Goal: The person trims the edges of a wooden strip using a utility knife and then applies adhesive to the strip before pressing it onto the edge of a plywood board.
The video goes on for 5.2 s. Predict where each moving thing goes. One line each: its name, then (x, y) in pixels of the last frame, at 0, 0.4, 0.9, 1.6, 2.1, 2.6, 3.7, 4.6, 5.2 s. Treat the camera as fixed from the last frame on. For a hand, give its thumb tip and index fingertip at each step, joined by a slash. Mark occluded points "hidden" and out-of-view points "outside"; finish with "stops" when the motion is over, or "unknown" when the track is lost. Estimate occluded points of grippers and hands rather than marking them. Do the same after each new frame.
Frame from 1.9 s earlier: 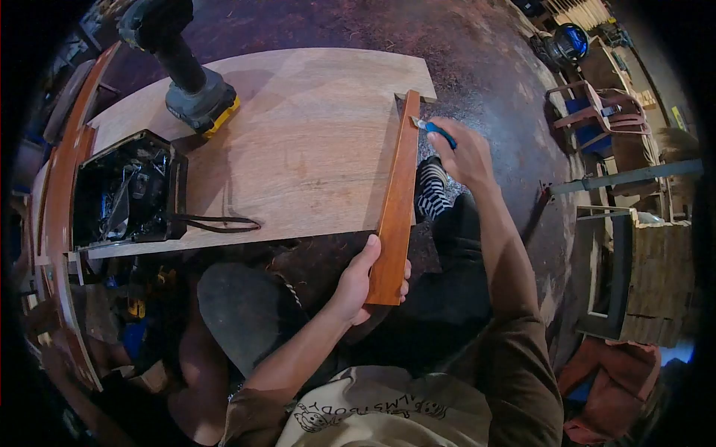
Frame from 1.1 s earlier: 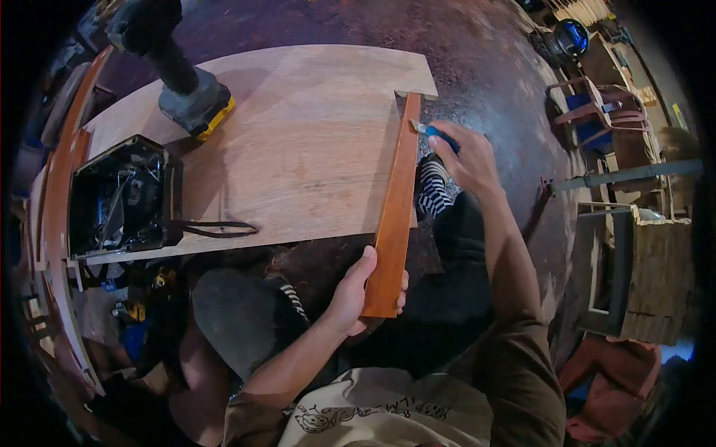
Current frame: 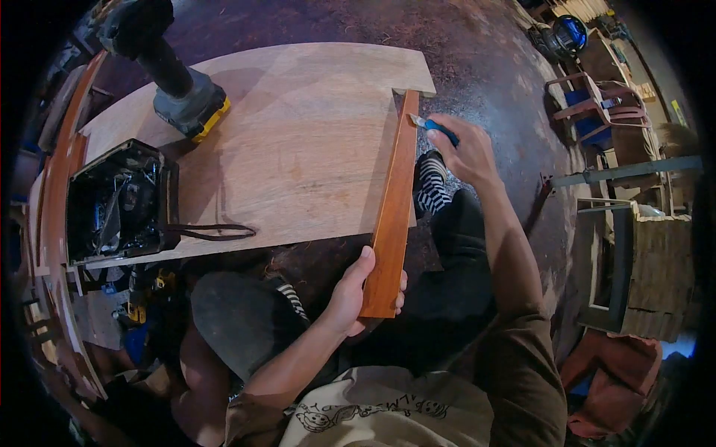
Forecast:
reddish-brown tapered wooden strip: (397, 205) (398, 205) (396, 204) (395, 203) (396, 202) (393, 203) (393, 219) (387, 224) (385, 224)
blue utility knife: (435, 127) (441, 108) (435, 120) (435, 117) (436, 107) (444, 90) (443, 95) (436, 108) (438, 113)
left hand: (363, 242)/(399, 260) (362, 245)/(398, 261) (361, 245)/(397, 260) (364, 244)/(395, 259) (360, 244)/(396, 263) (356, 247)/(394, 262) (361, 253)/(395, 273) (354, 254)/(388, 275) (353, 257)/(387, 277)
right hand: (433, 130)/(433, 117) (439, 113)/(438, 101) (434, 124)/(434, 110) (435, 121)/(434, 109) (434, 111)/(435, 98) (436, 92)/(434, 90) (410, 94)/(409, 95) (404, 104)/(411, 110) (412, 111)/(416, 113)

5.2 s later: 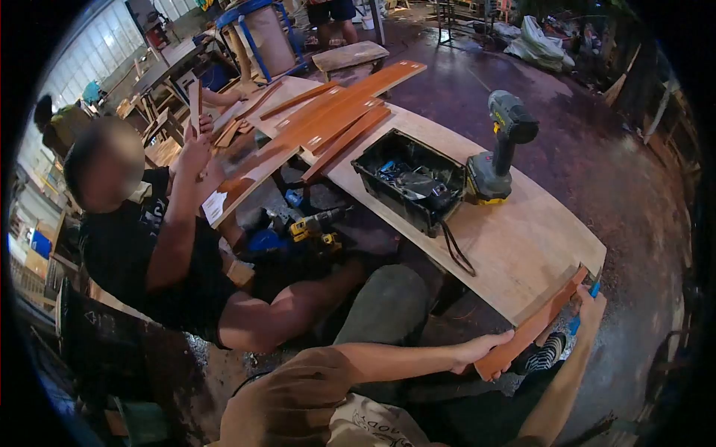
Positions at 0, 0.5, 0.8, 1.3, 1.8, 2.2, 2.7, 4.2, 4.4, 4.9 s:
reddish-brown tapered wooden strip: (538, 323) (533, 323) (540, 298) (548, 304) (550, 310) (555, 314) (561, 316) (562, 319) (562, 317) (560, 312)
blue utility knife: (592, 293) (600, 310) (604, 309) (586, 308) (585, 302) (595, 304) (600, 309) (605, 311) (606, 312) (599, 308)
left hand: (512, 327)/(512, 355) (508, 321)/(515, 348) (505, 315)/(521, 332) (508, 324)/(522, 343) (511, 327)/(523, 342) (512, 330)/(525, 347) (513, 336)/(526, 348) (519, 340)/(532, 334) (518, 342)/(530, 330) (520, 365)/(528, 330)
right hand: (581, 283)/(582, 286) (602, 288)/(601, 295) (591, 302)/(592, 301) (572, 296)/(573, 294) (566, 289)/(573, 283) (585, 288)/(583, 287) (583, 293)/(591, 283) (599, 290)/(595, 288) (602, 291)/(600, 290) (589, 291)/(587, 292)

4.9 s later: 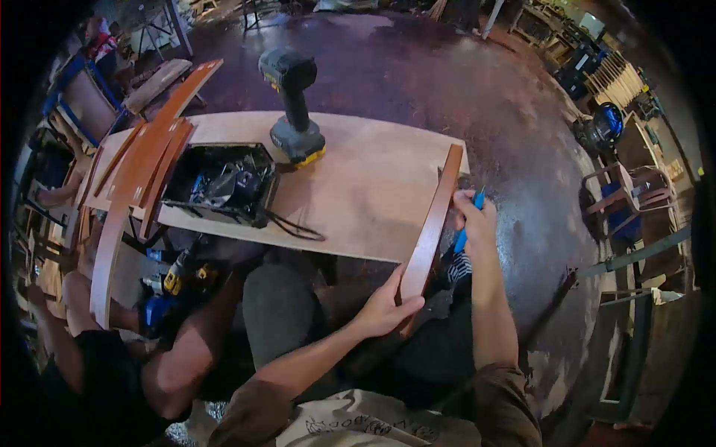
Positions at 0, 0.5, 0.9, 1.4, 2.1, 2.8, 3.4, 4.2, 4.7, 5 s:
reddish-brown tapered wooden strip: (434, 227) (434, 228) (431, 229) (434, 240) (438, 238) (430, 238) (422, 245) (425, 244) (420, 242) (423, 237)
blue utility knife: (478, 201) (477, 201) (481, 201) (468, 201) (480, 201) (473, 197) (460, 202) stops
left hand: (422, 298)/(411, 260) (422, 299)/(412, 257) (420, 297)/(411, 257) (419, 295)/(409, 256) (400, 275)/(420, 280) (398, 271)/(420, 289) (393, 273)/(414, 292) (397, 269)/(418, 284) (391, 263)/(415, 280) (392, 259)/(415, 276)
right hand: (457, 190)/(455, 193) (460, 187)/(458, 195) (466, 183)/(463, 184) (446, 195)/(448, 189) (458, 187)/(458, 183) (453, 189)/(454, 181) (439, 198)/(439, 187) (439, 205)/(440, 190) stops

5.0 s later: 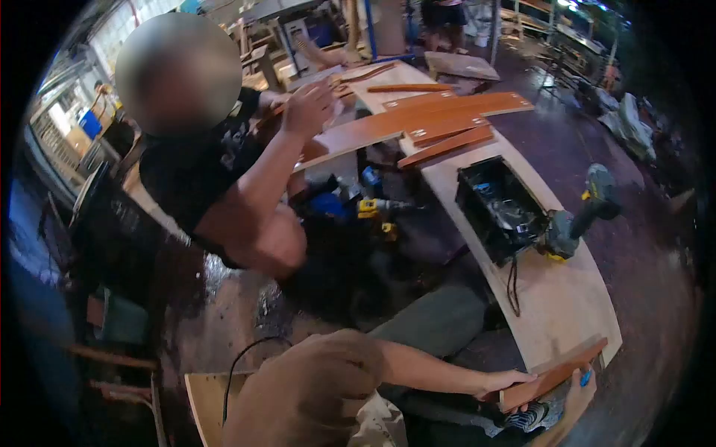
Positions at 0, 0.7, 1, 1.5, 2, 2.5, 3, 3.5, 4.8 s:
reddish-brown tapered wooden strip: (555, 378) (560, 375) (559, 377) (561, 374) (566, 372) (571, 369) (578, 364) (576, 364) (571, 371)
blue utility knife: (585, 378) (585, 376) (587, 377) (587, 378) (591, 376) (589, 377) (581, 395) (532, 415) (524, 423)
right hand: (579, 369)/(588, 360) (579, 368)/(582, 367) (580, 369)/(582, 365) (583, 367)/(586, 361) (587, 364)/(589, 360) (586, 365)/(586, 365) (595, 377)/(596, 374) (533, 415)/(544, 410) (521, 424)/(533, 422)

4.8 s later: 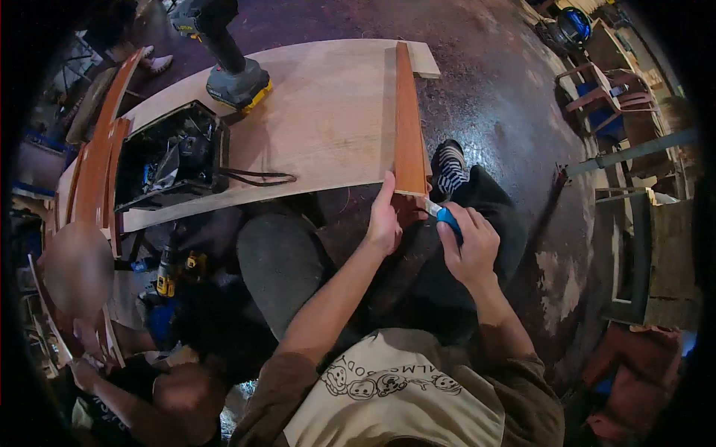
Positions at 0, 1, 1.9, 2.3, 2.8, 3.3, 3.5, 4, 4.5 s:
blue utility knife: (444, 216) (443, 209) (447, 200) (446, 197) (447, 195) (445, 195) stops
left hand: (385, 169)/(421, 175) (386, 168)/(425, 183) (391, 166)/(430, 187) (391, 164)/(425, 190) (391, 164)/(424, 184) (390, 162)/(420, 185) (390, 162)/(421, 182) (390, 161)/(415, 186) (389, 161)/(413, 188)
right hand: (444, 221)/(451, 204) (445, 214)/(450, 198) (449, 206)/(454, 190) (448, 203)/(453, 187) (449, 199)/(454, 182) (444, 200)/(452, 184) (444, 199)/(452, 181) (445, 198)/(449, 179) (445, 195)/(447, 175)

